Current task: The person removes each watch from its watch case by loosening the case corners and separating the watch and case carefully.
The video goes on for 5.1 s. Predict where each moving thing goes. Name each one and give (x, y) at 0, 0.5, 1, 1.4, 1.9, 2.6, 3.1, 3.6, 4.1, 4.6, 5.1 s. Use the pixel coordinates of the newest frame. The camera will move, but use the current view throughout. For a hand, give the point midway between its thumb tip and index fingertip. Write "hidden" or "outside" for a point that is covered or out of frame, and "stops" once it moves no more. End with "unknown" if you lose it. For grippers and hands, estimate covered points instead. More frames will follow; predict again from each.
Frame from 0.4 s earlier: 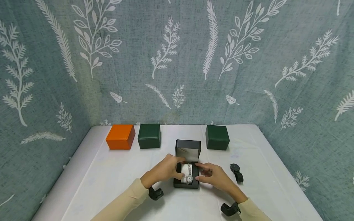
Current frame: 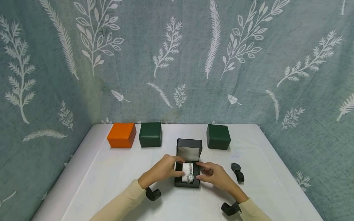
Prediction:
silver bracelet watch: (190, 177) (191, 178) (191, 178) (191, 177) (191, 176) (190, 174) (190, 173) (189, 168) (190, 168) (190, 168) (194, 166)
left hand: (181, 168) (182, 167) (182, 166) (182, 164) (182, 163) (181, 161) (181, 161) (179, 161) (181, 161) (182, 161) (183, 166)
right hand: (192, 169) (192, 169) (191, 169) (191, 169) (192, 169) (189, 169) (190, 169) (189, 168) (185, 169) (183, 169) (186, 167)

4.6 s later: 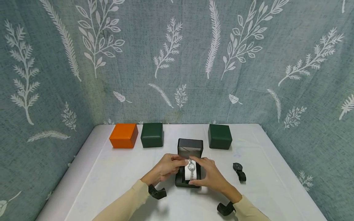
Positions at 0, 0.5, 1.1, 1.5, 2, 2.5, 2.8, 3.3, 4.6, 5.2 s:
silver bracelet watch: (191, 168) (195, 166) (195, 164) (195, 164) (196, 163) (197, 163) (197, 163) (198, 164) (203, 164) (211, 164)
left hand: (183, 161) (184, 166) (185, 167) (186, 166) (186, 165) (186, 165) (186, 166) (186, 166) (188, 168) (185, 167)
right hand: (185, 169) (187, 167) (187, 166) (186, 166) (189, 165) (189, 165) (189, 165) (191, 165) (197, 167) (204, 166)

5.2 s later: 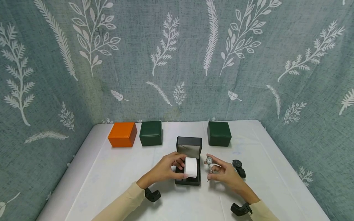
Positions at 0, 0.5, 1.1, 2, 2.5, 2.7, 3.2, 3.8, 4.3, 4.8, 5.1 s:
silver bracelet watch: (210, 162) (219, 164) (209, 166) (208, 165) (212, 168) (212, 167) (212, 166) (214, 166) stops
right hand: (203, 164) (213, 165) (209, 166) (206, 168) (210, 167) (211, 165) (209, 172) (212, 167) (207, 163) stops

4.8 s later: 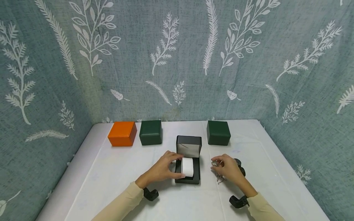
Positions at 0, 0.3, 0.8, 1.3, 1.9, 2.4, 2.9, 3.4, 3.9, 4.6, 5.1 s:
white watch cushion: (188, 167) (187, 167) (188, 167) (186, 166) (188, 167) (188, 168) (187, 168) (187, 168) (188, 168) (190, 148) (189, 140)
black watch case: (188, 158) (188, 158) (188, 158) (188, 158) (188, 158) (188, 158) (188, 158) (188, 158) (188, 158) (189, 140) (189, 132)
left hand: (180, 166) (180, 166) (180, 166) (179, 165) (180, 166) (181, 166) (175, 163) (173, 166) (174, 165) (176, 146) (178, 139)
right hand: (207, 163) (208, 162) (208, 162) (202, 162) (192, 167) (192, 167) (193, 166) (192, 168) (192, 166) (192, 147) (191, 139)

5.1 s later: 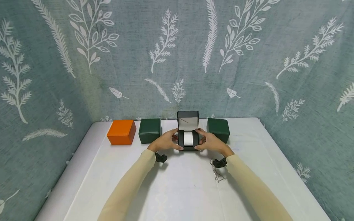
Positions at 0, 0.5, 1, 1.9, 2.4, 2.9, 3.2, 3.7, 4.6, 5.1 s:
left hand: (177, 137) (178, 134) (185, 135) (204, 141) (204, 142) (204, 142) (204, 143) (204, 142) (177, 139) (181, 137)
right hand: (190, 138) (190, 137) (211, 127) (216, 129) (217, 123) (220, 115) (221, 111) (224, 110) (192, 140) (195, 140)

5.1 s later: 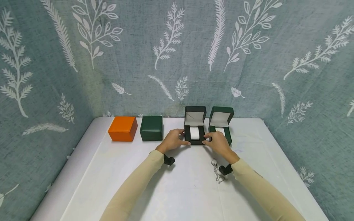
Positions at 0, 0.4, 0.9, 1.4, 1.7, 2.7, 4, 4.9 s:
green watch case: (152, 128) (152, 128) (152, 128) (152, 128) (152, 128) (154, 129) (167, 147) (178, 167)
left hand: (183, 136) (178, 137) (151, 128) (139, 123) (139, 125) (141, 125) (151, 143) (164, 163)
right hand: (198, 139) (197, 139) (183, 138) (163, 140) (161, 139) (158, 136) (173, 155) (186, 176)

